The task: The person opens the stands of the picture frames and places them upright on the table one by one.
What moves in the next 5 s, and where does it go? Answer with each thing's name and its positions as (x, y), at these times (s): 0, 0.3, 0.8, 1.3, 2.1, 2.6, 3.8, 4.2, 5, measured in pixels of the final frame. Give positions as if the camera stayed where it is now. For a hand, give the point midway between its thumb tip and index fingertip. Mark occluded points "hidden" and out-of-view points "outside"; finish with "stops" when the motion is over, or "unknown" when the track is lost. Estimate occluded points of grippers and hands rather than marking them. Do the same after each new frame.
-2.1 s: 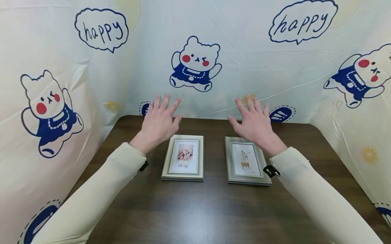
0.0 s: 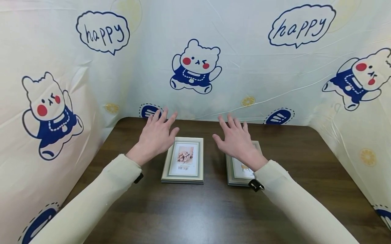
left hand: (171, 121) (172, 124) (170, 128) (167, 135) (163, 150) (162, 158) stops
right hand: (211, 126) (209, 129) (207, 134) (203, 141) (196, 158) (195, 162) stops

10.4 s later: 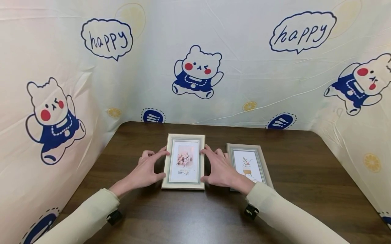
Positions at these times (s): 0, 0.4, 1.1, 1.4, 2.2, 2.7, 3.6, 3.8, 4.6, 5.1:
left hand: (162, 165) (162, 166) (161, 165) (161, 165) (160, 166) (160, 166) (160, 167) (160, 167) (156, 162) (155, 155)

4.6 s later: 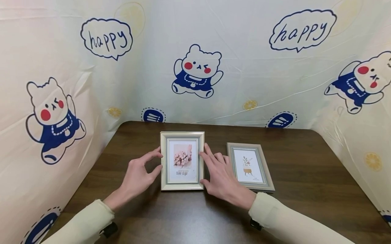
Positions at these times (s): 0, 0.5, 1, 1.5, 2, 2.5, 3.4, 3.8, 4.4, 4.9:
left hand: (156, 162) (155, 156) (153, 152) (153, 144) (153, 145) (152, 145) (152, 146) (152, 146) (149, 147) (149, 148)

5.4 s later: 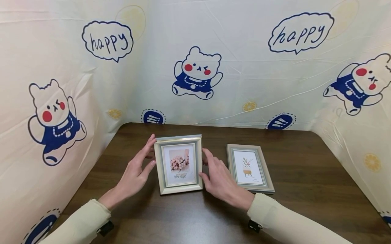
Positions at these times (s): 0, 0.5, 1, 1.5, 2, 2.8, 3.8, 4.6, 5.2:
cream picture frame with pink flower print: (180, 165) (180, 166) (180, 166) (181, 167) (182, 168) (184, 168) (186, 169) (189, 170) (192, 170)
left hand: (149, 151) (149, 153) (148, 156) (150, 159) (152, 164) (156, 169) (163, 175) (169, 180) (177, 184)
right hand: (195, 162) (196, 161) (196, 160) (197, 159) (197, 158) (198, 156) (197, 154) stops

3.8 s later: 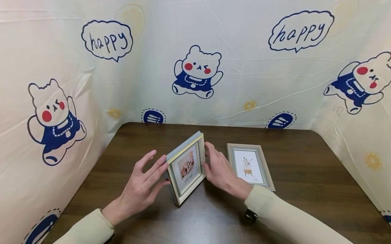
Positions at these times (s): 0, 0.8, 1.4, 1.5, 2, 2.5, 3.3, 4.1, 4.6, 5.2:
cream picture frame with pink flower print: (186, 169) (189, 170) (192, 170) (192, 170) (194, 169) stops
left hand: (162, 175) (169, 179) (177, 184) (178, 186) (187, 189) (190, 190) (183, 190) (183, 176) (186, 179) (186, 180)

